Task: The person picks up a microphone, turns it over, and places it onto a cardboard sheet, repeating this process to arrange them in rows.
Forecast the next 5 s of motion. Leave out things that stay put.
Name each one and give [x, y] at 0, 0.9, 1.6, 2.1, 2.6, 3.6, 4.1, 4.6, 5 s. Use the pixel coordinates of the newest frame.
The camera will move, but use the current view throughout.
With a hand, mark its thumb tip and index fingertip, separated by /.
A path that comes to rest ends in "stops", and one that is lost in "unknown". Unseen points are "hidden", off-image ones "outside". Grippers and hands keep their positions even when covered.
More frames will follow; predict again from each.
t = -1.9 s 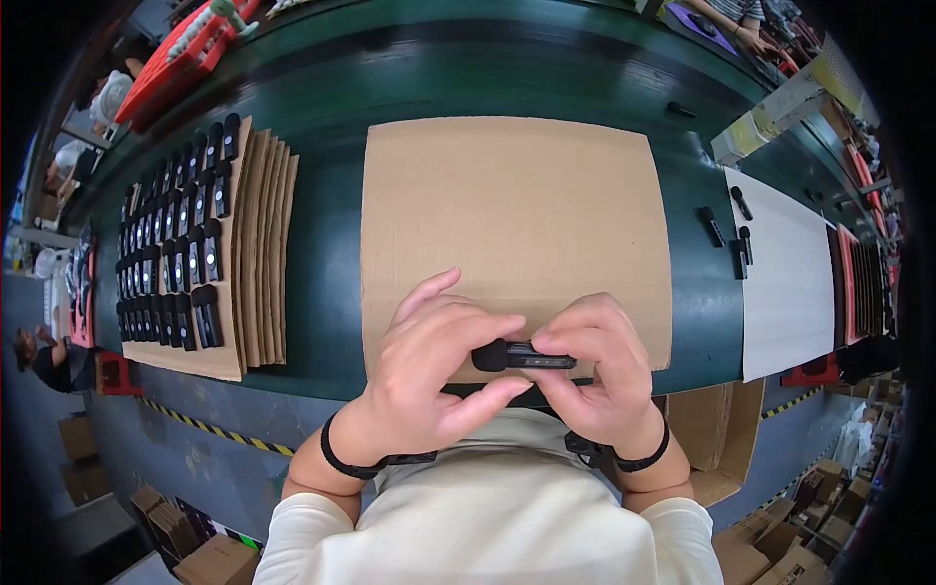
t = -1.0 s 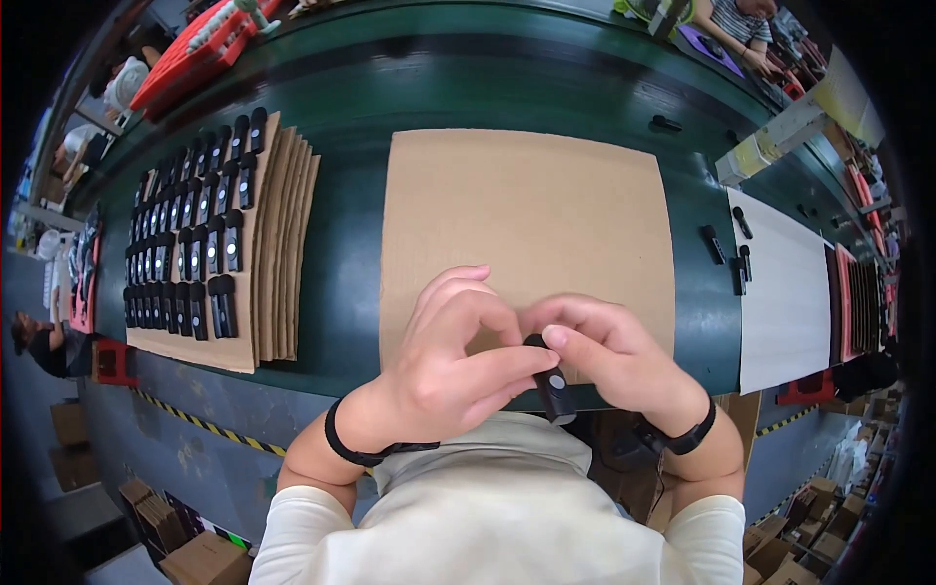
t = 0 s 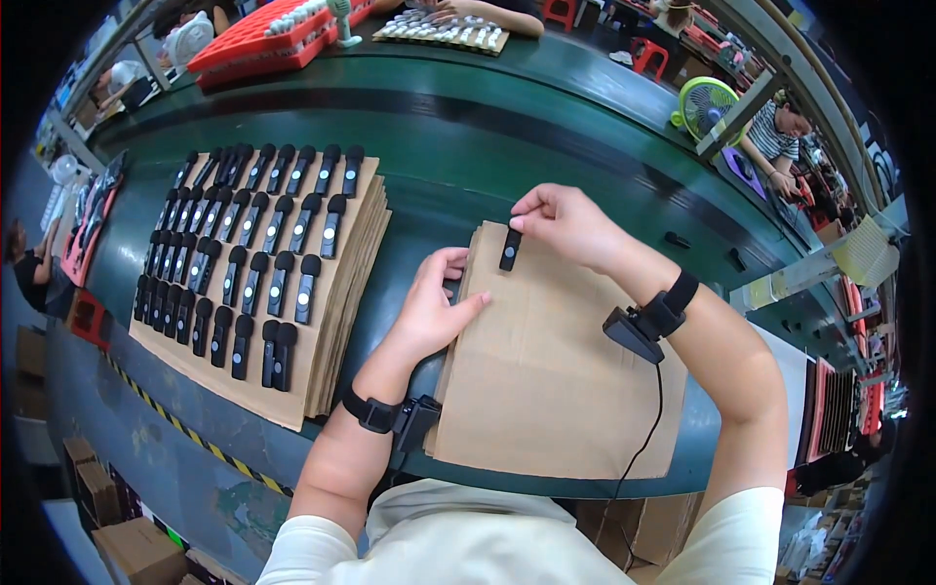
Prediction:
black clip-on microphone: [512, 244] [563, 163] [513, 189] [506, 197] [468, 230] [467, 235] [458, 246] [447, 245] [451, 251]
left hand: [486, 300]/[464, 250] [509, 223]/[500, 176] [491, 245]/[481, 195] [475, 225]/[467, 165] [463, 244]/[484, 198] [466, 264]/[476, 211] [458, 277]/[470, 218] [451, 274]/[460, 214] [456, 233]/[444, 213]
right hand: [512, 225]/[515, 217] [567, 134]/[566, 134] [514, 164]/[521, 167] [509, 175]/[516, 177] [532, 218]/[534, 210] [651, 255]/[649, 249] [645, 260]/[643, 256] [646, 261]/[645, 257] [630, 259]/[629, 255]

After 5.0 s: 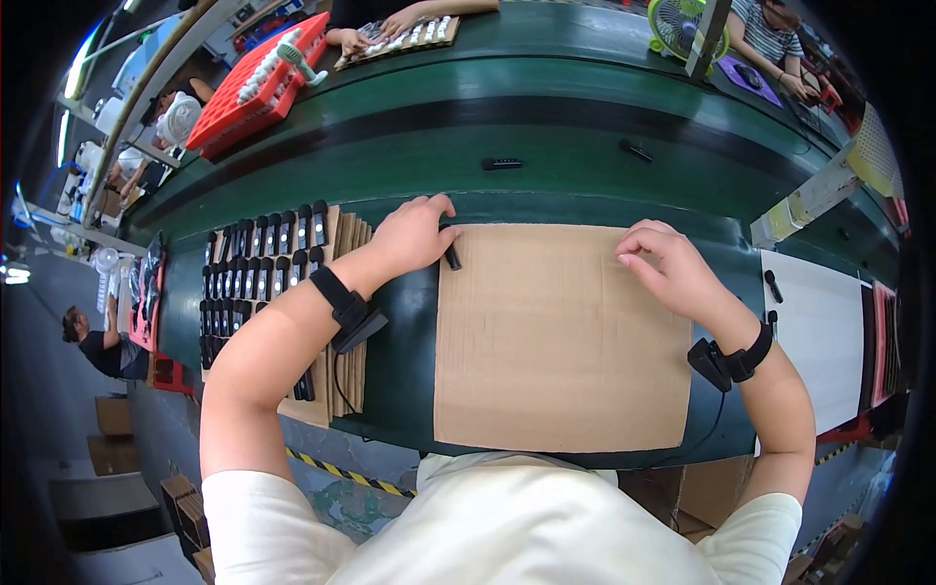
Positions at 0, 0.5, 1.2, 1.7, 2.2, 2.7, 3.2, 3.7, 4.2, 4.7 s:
black clip-on microphone: [450, 252] [479, 255] [596, 196] [605, 197] [571, 204] [505, 219] [684, 268] [676, 287] hidden hidden
black clip-on microphone: [502, 164] [502, 164] [502, 164] [502, 164] [323, 201] [485, 206] [680, 263] [672, 278] hidden hidden
black clip-on microphone: [636, 149] [636, 149] [636, 149] [636, 149] [414, 178] [721, 366] [717, 312] [689, 306] hidden hidden
brown cardboard sheet: [562, 336] [562, 336] [562, 336] [562, 336] [562, 336] [562, 336] [562, 336] [562, 336] [462, 370] [455, 382]
stack of cardboard sheets layered with microphones: [562, 339] [562, 339] [562, 339] [562, 339] [562, 339] [562, 339] [562, 339] [562, 339] [464, 373] [459, 386]
left hand: [456, 233]/[444, 214] [462, 243]/[451, 243] [236, 282]/[232, 265] [313, 224]/[314, 210] [329, 225]/[321, 216] [491, 230]/[464, 216] [347, 341]/[349, 329] [328, 404]/[309, 376] [383, 414]/[346, 387] [391, 409]/[359, 404]
right hand: [630, 260]/[629, 255] [466, 273]/[448, 243] [601, 218]/[595, 200] [612, 211]/[608, 204] [451, 201]/[454, 186] [481, 189]/[474, 198] [672, 270]/[678, 270] [671, 293]/[686, 276] [582, 395]/[591, 362] [558, 386]/[563, 376]

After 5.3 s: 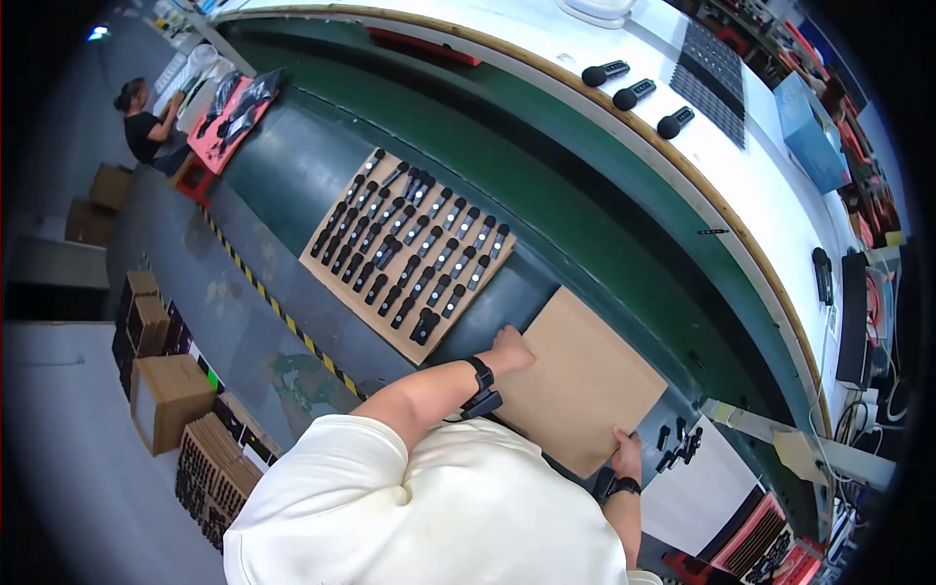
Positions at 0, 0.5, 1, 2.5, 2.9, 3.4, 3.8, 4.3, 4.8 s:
brown cardboard sheet: [578, 380] [566, 382] [586, 362] [396, 240] [398, 241] [398, 242] [392, 250] [536, 347] [583, 390]
stack of cardboard sheets layered with microphones: [578, 383] [566, 384] [586, 365] [401, 249] stops
left hand: [534, 363]/[509, 333] [522, 356]/[512, 334] [532, 337]/[514, 313] [326, 207]/[331, 198] [331, 208]/[337, 194] [313, 199]/[312, 190] [291, 215]/[292, 204] [419, 348]/[426, 321] [450, 450]/[446, 439]
right hand: [615, 428]/[620, 421] [601, 429]/[608, 420] [638, 416]/[644, 405] [431, 287]/[468, 293] [435, 284]/[483, 288] [445, 305]/[486, 301] [444, 316]/[476, 307] [588, 417]/[621, 406] [614, 432]/[643, 425]

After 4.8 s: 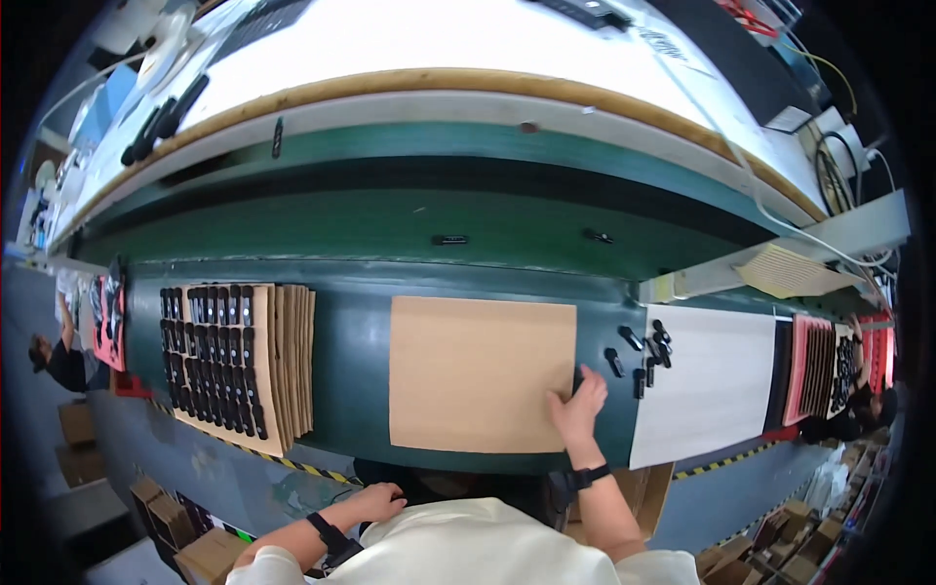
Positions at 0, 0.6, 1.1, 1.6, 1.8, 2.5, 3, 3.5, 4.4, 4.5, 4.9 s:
black clip-on microphone: [450, 240] [450, 240] [437, 255] [427, 268] [423, 272] [436, 502] [448, 453] [408, 435] [423, 430] [423, 427] [421, 399]
black clip-on microphone: [597, 235] [489, 215] [435, 208] [455, 173] [416, 258] [432, 544] [455, 502] [391, 470] [403, 470] [403, 469] [401, 414]
red plastic stool: hidden [452, 456] [440, 445] [395, 462] hidden hidden hidden hidden hidden hidden hidden
left hand: [404, 502]/[400, 492] [444, 456]/[440, 461] [462, 454]/[462, 456] [445, 425]/[443, 423] [423, 417]/[419, 414] [443, 480]/[449, 465] [444, 444]/[441, 429] [416, 436]/[412, 416] [434, 427]/[430, 411] [432, 426]/[427, 412] [422, 411]/[413, 381]
right hand: [556, 391]/[583, 365] [597, 222]/[596, 202] [458, 198]/[446, 182] [463, 166]/[461, 158] [430, 242]/[428, 227] [449, 475]/[458, 445] [467, 442]/[473, 431] [432, 432]/[435, 418] [431, 433]/[432, 414] [431, 430]/[432, 409] [423, 381]/[419, 374]

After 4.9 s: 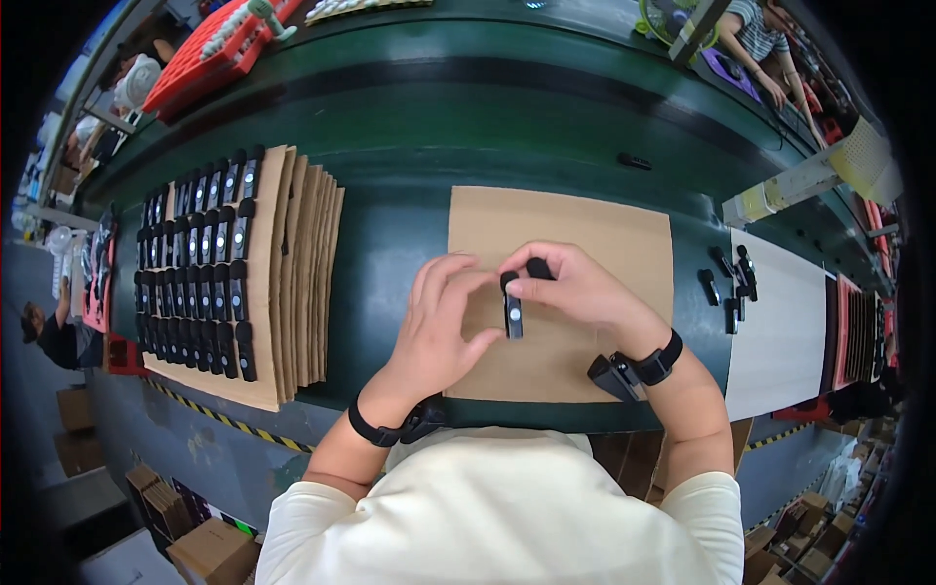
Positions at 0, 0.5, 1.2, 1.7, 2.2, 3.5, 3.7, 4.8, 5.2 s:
black clip-on microphone: [512, 306] [480, 211] [476, 206] stops
black clip-on microphone: [540, 269] [498, 188] [505, 232] [518, 308] [520, 316] [524, 305] [516, 281] [499, 212] [498, 209]
left hand: [501, 337]/[494, 286] [479, 370]/[482, 296] [474, 327]/[464, 268] [492, 323]/[483, 295] [503, 335]/[500, 307] [509, 321]/[510, 295] [491, 297]/[489, 263] [473, 231]/[479, 187] [472, 231]/[478, 184]
right hand: [507, 288]/[499, 281] [480, 202]/[486, 192] [491, 250]/[486, 195] [517, 329]/[513, 286] [523, 339]/[528, 308] [530, 319]/[539, 298] [523, 291]/[525, 272] [499, 238]/[498, 192] [498, 233]/[497, 187]

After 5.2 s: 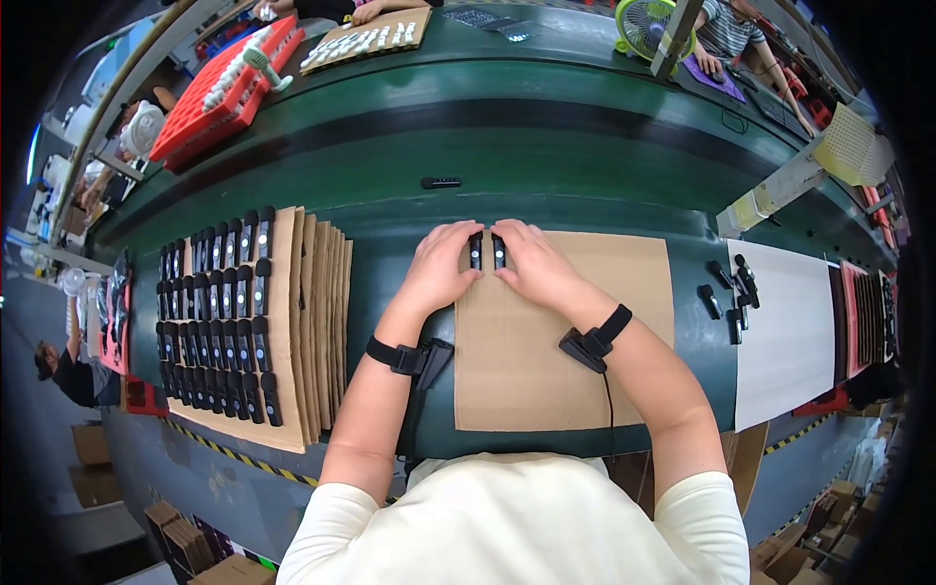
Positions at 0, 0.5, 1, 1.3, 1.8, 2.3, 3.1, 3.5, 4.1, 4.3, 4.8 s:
black clip-on microphone: [440, 183] [425, 183] [462, 209] [554, 319] [554, 352] [550, 350] [531, 258] [525, 256] stops
black clip-on microphone: hidden hidden [728, 209] [728, 209] [728, 209] [728, 209] [728, 209] [728, 209] [665, 189] [654, 186] [621, 225]
left hand: [477, 273]/[478, 228] [419, 196]/[411, 173] [447, 221]/[444, 207] [509, 333]/[505, 308] [511, 358]/[506, 336] [512, 359]/[512, 333] [506, 369]/[511, 328] [506, 375]/[511, 329] [506, 368]/[508, 329] [504, 363]/[506, 329] [521, 297]/[517, 255]
right hand: [501, 273]/[497, 229] [508, 271]/[503, 223] [550, 308]/[554, 253] [531, 338]/[535, 293] [530, 361]/[536, 336] [537, 360]/[543, 333] [537, 279]/[534, 264] [530, 283]/[527, 266] [616, 202]/[619, 182] [653, 195]/[652, 179] [585, 241]/[579, 232]

